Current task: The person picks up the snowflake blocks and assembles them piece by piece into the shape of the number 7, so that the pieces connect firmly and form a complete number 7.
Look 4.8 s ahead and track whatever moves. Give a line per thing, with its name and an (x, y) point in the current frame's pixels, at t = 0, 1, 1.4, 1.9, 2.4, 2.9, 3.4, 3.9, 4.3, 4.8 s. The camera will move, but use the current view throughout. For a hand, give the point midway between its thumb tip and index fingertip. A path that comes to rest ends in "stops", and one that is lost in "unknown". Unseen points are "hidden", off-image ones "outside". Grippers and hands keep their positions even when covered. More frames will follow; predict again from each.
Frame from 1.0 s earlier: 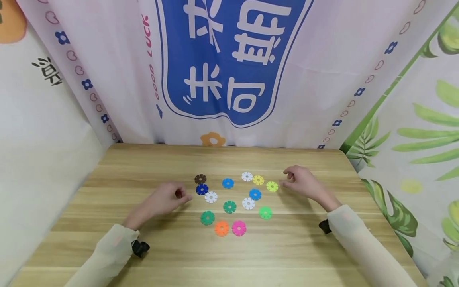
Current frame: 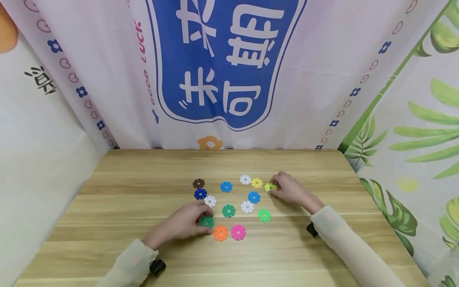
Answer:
teal green snowflake block: (207, 222) (206, 221) (209, 221) (218, 209) (222, 203) (226, 204) (227, 205) stops
lime yellow snowflake block: (270, 187) (270, 193) (270, 194) (258, 191) (246, 200) (242, 201) (240, 205) (239, 206) stops
left hand: (208, 224) (203, 224) (204, 219) (209, 206) (211, 202) (215, 202) (218, 203) (220, 204) stops
right hand: (263, 188) (264, 194) (264, 193) (255, 192) (244, 200) (240, 202) (238, 206) (236, 210) stops

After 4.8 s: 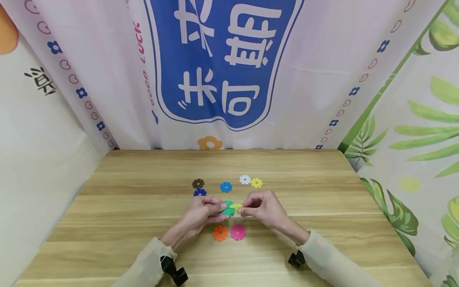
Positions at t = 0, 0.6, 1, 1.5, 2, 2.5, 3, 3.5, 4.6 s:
bright green snowflake block: (263, 216) (263, 216) (264, 215) (263, 220) (261, 220) (251, 209) (247, 207) stops
right hand: (235, 211) (250, 213) (254, 217) (254, 221) (253, 216) (248, 206) (245, 206) stops

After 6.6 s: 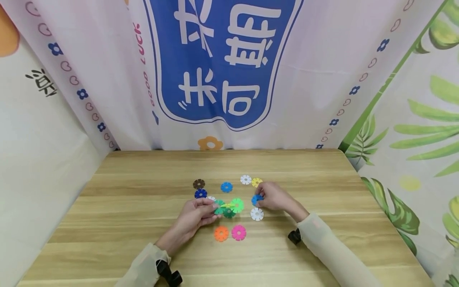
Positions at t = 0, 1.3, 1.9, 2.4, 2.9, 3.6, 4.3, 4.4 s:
blue snowflake block: (257, 199) (250, 203) (248, 206) (247, 206) (247, 207) (243, 206) (243, 203) (242, 203)
white snowflake block: (257, 214) (257, 214) (257, 214) (257, 214) (257, 214) (258, 214) (258, 218) (258, 223)
right hand: (250, 201) (247, 205) (246, 209) (245, 209) (245, 210) (249, 216) (249, 220) (249, 220)

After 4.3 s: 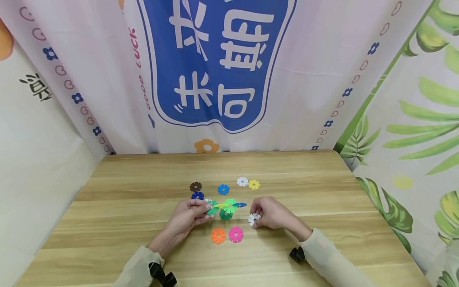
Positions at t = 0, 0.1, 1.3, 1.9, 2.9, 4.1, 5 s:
teal green snowflake block: (212, 207) (211, 207) (212, 206) (213, 208) (214, 206) (210, 251) (209, 250)
lime yellow snowflake block: (221, 206) (220, 206) (220, 204) (222, 207) (223, 205) (217, 241) (212, 239)
bright green snowflake block: (230, 206) (229, 205) (230, 203) (231, 207) (232, 205) (224, 231) (216, 228)
blue snowflake block: (240, 205) (239, 204) (239, 203) (240, 207) (242, 205) (230, 221) (219, 217)
white snowflake block: (254, 219) (254, 223) (253, 202) (251, 207) (250, 206) (236, 214) (222, 210)
left hand: (204, 205) (203, 205) (204, 204) (205, 208) (206, 205) (225, 214) (213, 212)
right hand: (246, 221) (246, 222) (251, 200) (247, 205) (248, 204) (231, 206) (249, 183)

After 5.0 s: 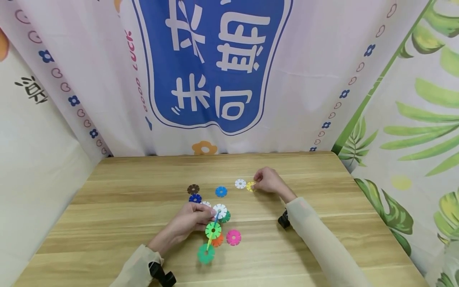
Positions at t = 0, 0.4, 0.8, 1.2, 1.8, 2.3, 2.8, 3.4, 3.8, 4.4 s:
teal green snowflake block: (206, 254) (210, 252) (210, 252) (212, 249) (214, 247) (216, 246) (215, 247) (217, 248) (215, 251) (216, 252)
lime yellow snowflake block: (209, 242) (212, 240) (212, 240) (213, 238) (216, 235) (217, 235) (215, 235) (217, 237) (215, 238) (217, 240)
yellow snowflake block: (251, 186) (251, 185) (252, 194) (244, 196) (235, 203) (232, 204) stops
right hand: (247, 185) (245, 186) (247, 192) (239, 195) (233, 204) (230, 207) (229, 207) (229, 209) stops

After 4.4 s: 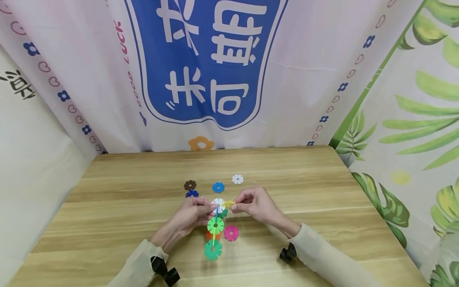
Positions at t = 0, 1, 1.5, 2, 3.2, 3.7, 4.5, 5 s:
yellow snowflake block: (229, 204) (230, 205) (222, 204) (219, 205) (222, 204) (223, 203) (223, 205) (223, 209)
white snowflake block: (237, 179) (237, 179) (237, 179) (237, 179) (237, 184) (239, 196) (234, 205) (233, 210)
right hand: (227, 208) (228, 210) (228, 193) (230, 179) (235, 183) (236, 195) (231, 204) (230, 209)

